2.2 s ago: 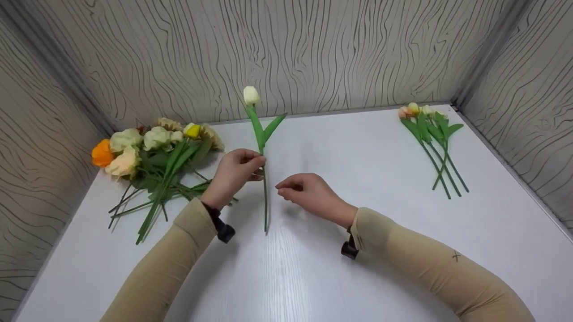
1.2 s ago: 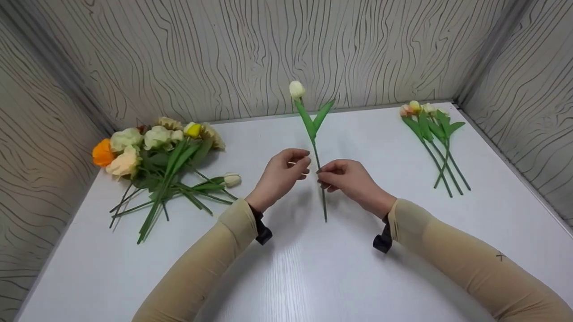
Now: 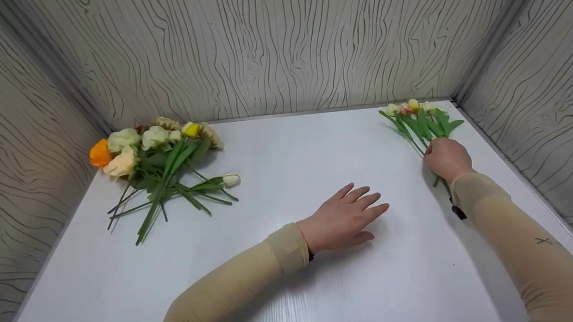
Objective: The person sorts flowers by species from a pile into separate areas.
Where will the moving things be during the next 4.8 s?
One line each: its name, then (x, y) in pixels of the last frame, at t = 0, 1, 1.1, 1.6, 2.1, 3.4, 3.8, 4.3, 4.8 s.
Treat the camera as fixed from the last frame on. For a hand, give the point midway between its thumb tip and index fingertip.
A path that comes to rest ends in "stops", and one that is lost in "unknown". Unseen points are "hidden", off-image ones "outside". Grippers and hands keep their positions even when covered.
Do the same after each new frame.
yellow tulip: (168, 175) (168, 175) (168, 175) (168, 175) (168, 175) (174, 173) (199, 165) (256, 158) (278, 151)
left hand: (385, 228) (362, 213) (354, 207) (273, 176) (182, 179) (176, 188) (208, 178) (263, 170) (287, 161)
right hand: (435, 167) (419, 154) (411, 153) (359, 171) (302, 208) (264, 231) (271, 220) (286, 203) (294, 195)

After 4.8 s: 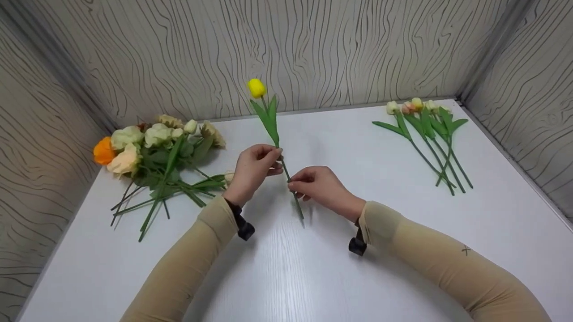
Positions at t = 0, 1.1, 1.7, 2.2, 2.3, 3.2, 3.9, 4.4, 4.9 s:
yellow tulip: (278, 148) (377, 123) (436, 135) (435, 139) (434, 139) (427, 136) stops
left hand: (288, 159) (358, 212) (398, 242) (394, 235) (392, 235) (367, 216) (255, 178) (177, 183) (173, 189)
right hand: (295, 193) (388, 157) (443, 160) (446, 166) (445, 167) (422, 143) (327, 184) (268, 218) unknown

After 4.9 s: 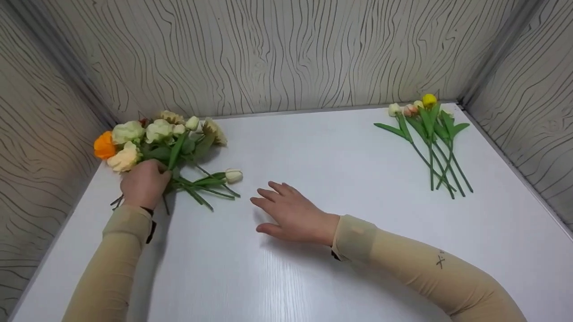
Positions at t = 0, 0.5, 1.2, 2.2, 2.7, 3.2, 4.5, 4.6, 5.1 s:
pale pink tulip: (170, 168) (170, 166) (243, 150) (337, 135) (409, 132) (424, 141) (415, 139) stops
left hand: (173, 185) (174, 183) (252, 162) (332, 179) (386, 227) unknown

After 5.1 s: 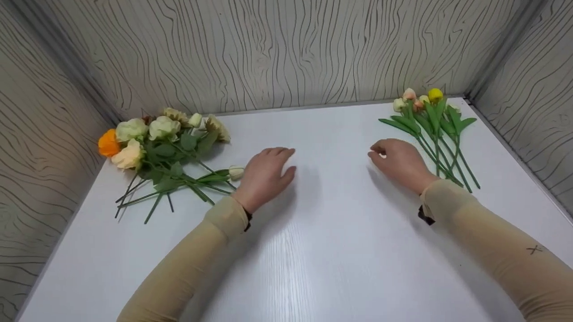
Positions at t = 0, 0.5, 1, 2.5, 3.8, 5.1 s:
cream white rose: (192, 156) (192, 156) (190, 157) (202, 145) (343, 151) (358, 152)
left hand: (301, 167) (216, 157) (203, 169) (215, 149) (333, 176) unknown
right hand: (377, 160) (315, 195) (275, 221) (287, 204) (354, 182) (370, 178)

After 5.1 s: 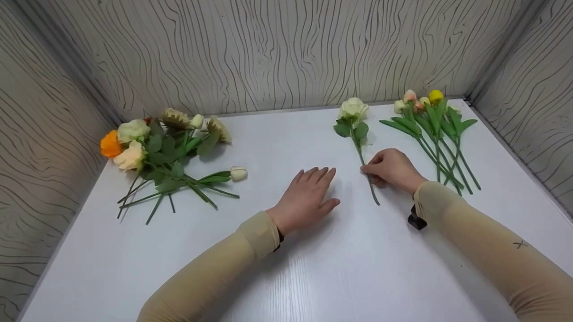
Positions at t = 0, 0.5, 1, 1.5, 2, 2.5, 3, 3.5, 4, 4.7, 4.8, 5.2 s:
peach rose: (174, 179) (174, 179) (174, 179) (174, 179) (171, 180) (167, 171) (196, 149) (294, 164) (325, 164) (325, 160) (331, 155) (344, 153)
right hand: (371, 179) (373, 160) (320, 182) (273, 212) (279, 214) (288, 211) (299, 198) (309, 194) (330, 192) (334, 183) (337, 177) (350, 169)

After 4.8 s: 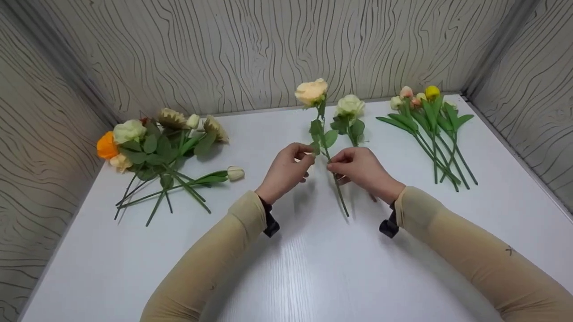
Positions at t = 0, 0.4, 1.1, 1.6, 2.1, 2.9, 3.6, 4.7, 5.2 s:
peach rose: (327, 153) (340, 150) stops
pale green-white rose: (164, 165) (164, 165) (164, 165) (164, 165) (164, 165) (160, 166) (162, 155) (315, 150) (336, 151)
left hand: (322, 163) (330, 175) (331, 180) (301, 172) (199, 167) (176, 182) (179, 164) (324, 163) (339, 170)
right hand: (334, 174) (347, 167) (352, 167) (351, 161) (314, 179) (272, 228) (285, 216) (327, 190) (344, 177)

